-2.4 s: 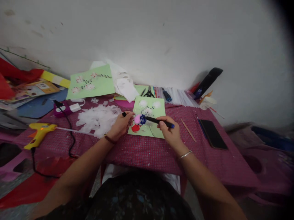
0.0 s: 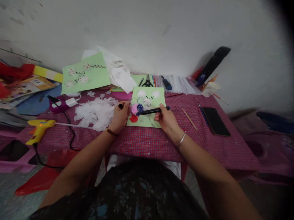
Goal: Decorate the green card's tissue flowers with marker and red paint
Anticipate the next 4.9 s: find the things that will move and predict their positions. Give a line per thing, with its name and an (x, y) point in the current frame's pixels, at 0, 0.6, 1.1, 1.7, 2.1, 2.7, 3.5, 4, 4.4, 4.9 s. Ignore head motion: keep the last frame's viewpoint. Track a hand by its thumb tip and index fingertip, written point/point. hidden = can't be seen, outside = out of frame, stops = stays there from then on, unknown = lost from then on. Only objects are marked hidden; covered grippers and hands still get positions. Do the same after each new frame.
black marker with blue end: (153, 111) (167, 104) (164, 113) (161, 112) (162, 112) (161, 112) (165, 113) stops
black marker cap: (121, 106) (111, 104) (119, 106) stops
clear paint palette with red, pink and blue paint: (137, 112) (129, 105) (137, 110) (136, 105) stops
left hand: (129, 102)/(129, 106) (119, 100)/(119, 102) (129, 104)/(128, 106) stops
right hand: (160, 102)/(158, 110) (175, 102)/(174, 102) (169, 110)/(169, 111) (165, 111)/(165, 111) (166, 111)/(166, 110) (165, 111)/(164, 110) (170, 111)/(170, 111) (170, 112)/(170, 112) (169, 113)/(168, 112) (170, 109)/(170, 112)

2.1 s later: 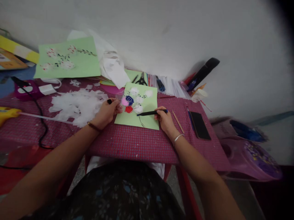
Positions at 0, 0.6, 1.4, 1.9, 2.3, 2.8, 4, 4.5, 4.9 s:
black marker with blue end: (153, 112) (152, 112) (156, 114) (156, 115) (155, 115) (157, 114) (160, 115) stops
right hand: (157, 111)/(157, 111) (156, 111)/(156, 111) (161, 112)/(161, 112) (161, 113)/(160, 113) (160, 114)/(159, 113) (161, 110)/(160, 113) (162, 113)/(163, 114) (159, 115)/(159, 114) (163, 114)/(162, 114)

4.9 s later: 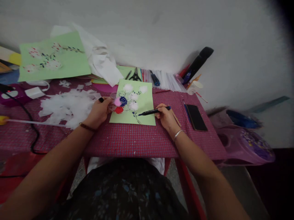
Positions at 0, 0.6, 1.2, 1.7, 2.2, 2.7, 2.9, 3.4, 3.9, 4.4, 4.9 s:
black marker with blue end: (154, 111) (149, 109) (144, 112) (146, 112) (145, 110) (142, 111) (145, 109) (153, 117) stops
black marker cap: (101, 100) (106, 102) (109, 103) (106, 103) (107, 103) (105, 103) (106, 102) (102, 101) stops
clear paint palette with red, pink and blue paint: (121, 104) (124, 111) (125, 113) (124, 111) (124, 111) (124, 109) (124, 110) (121, 106) stops
left hand: (112, 99)/(111, 100) (116, 102)/(116, 102) (119, 104)/(120, 105) (116, 101)/(117, 102) (116, 101)/(117, 101) (114, 100)/(116, 100) (115, 100)/(116, 101) (112, 100)/(112, 100) stops
right hand: (158, 109)/(157, 109) (153, 106)/(152, 108) (143, 114)/(142, 112) (146, 110)/(146, 110) (145, 109)/(146, 110) (144, 108)/(144, 110) (149, 104)/(148, 108) (156, 116)/(153, 115) (154, 116)/(151, 115) (156, 115)/(154, 114) (154, 114)/(151, 113)

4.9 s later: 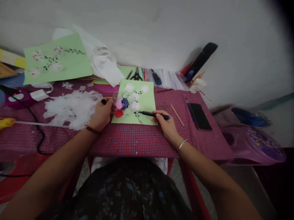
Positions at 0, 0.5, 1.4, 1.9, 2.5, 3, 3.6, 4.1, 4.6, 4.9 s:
black marker with blue end: (154, 115) (155, 114) (154, 118) (153, 118) (159, 112) (149, 108) (143, 109) (143, 110) (153, 110) (153, 115)
right hand: (156, 114)/(153, 113) (159, 113)/(155, 112) (156, 117)/(156, 115) (155, 119)/(154, 117) (165, 112)/(163, 111) (153, 106)/(150, 106) (145, 106)/(143, 108) (146, 105)/(143, 108) (160, 106)/(157, 109) (157, 112)/(156, 113)

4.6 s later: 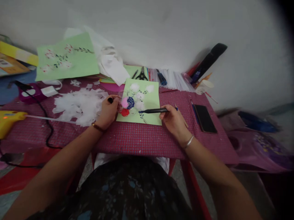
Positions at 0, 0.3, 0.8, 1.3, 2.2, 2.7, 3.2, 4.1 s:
black marker with blue end: (158, 110) (158, 115) (157, 115) (159, 114) (159, 115) (164, 109) (233, 84) (206, 94)
black marker cap: (110, 100) (110, 100) (110, 100) (110, 100) (111, 100) (110, 99) (160, 76) (170, 87)
clear paint palette with red, pink and blue paint: (128, 106) (128, 106) (128, 105) (129, 106) (129, 106) (128, 106) (175, 88) (190, 91)
left hand: (119, 99)/(119, 99) (118, 98)/(119, 98) (119, 98)/(119, 99) (119, 99)/(120, 99) (120, 98)/(120, 99) (120, 98)/(120, 100) (170, 77)/(168, 79) (175, 92)/(172, 94)
right hand: (165, 106)/(162, 109) (163, 112)/(161, 113) (160, 113)/(159, 113) (163, 112)/(162, 112) (162, 113)/(160, 113) (171, 108)/(170, 109) (249, 84)/(243, 85) (213, 94)/(209, 94)

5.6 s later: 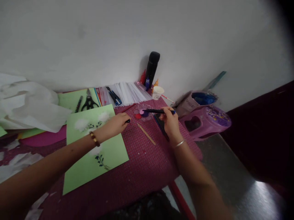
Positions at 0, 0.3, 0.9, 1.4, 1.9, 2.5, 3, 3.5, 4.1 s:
black marker with blue end: (158, 111) (161, 114) (159, 116) (156, 117) (160, 116) (159, 117) (160, 115) (155, 117) (152, 124)
black marker cap: (127, 122) (133, 109) (133, 109) (131, 109) (131, 109) (131, 110) (131, 109) (135, 115) (140, 121)
left hand: (128, 122)/(130, 125) (134, 111)/(135, 112) (134, 110)/(134, 111) (132, 111)/(131, 112) (132, 111)/(131, 112) (132, 111)/(132, 112) (132, 111)/(132, 112) (137, 116)/(137, 119) (143, 118)/(143, 120)
right hand: (164, 108)/(162, 110) (163, 115)/(163, 113) (162, 116)/(161, 115) (159, 120)/(156, 116) (164, 119)/(161, 115) (164, 116)/(160, 117) (166, 114)/(162, 116) (160, 117)/(157, 117) (153, 126)/(148, 123)

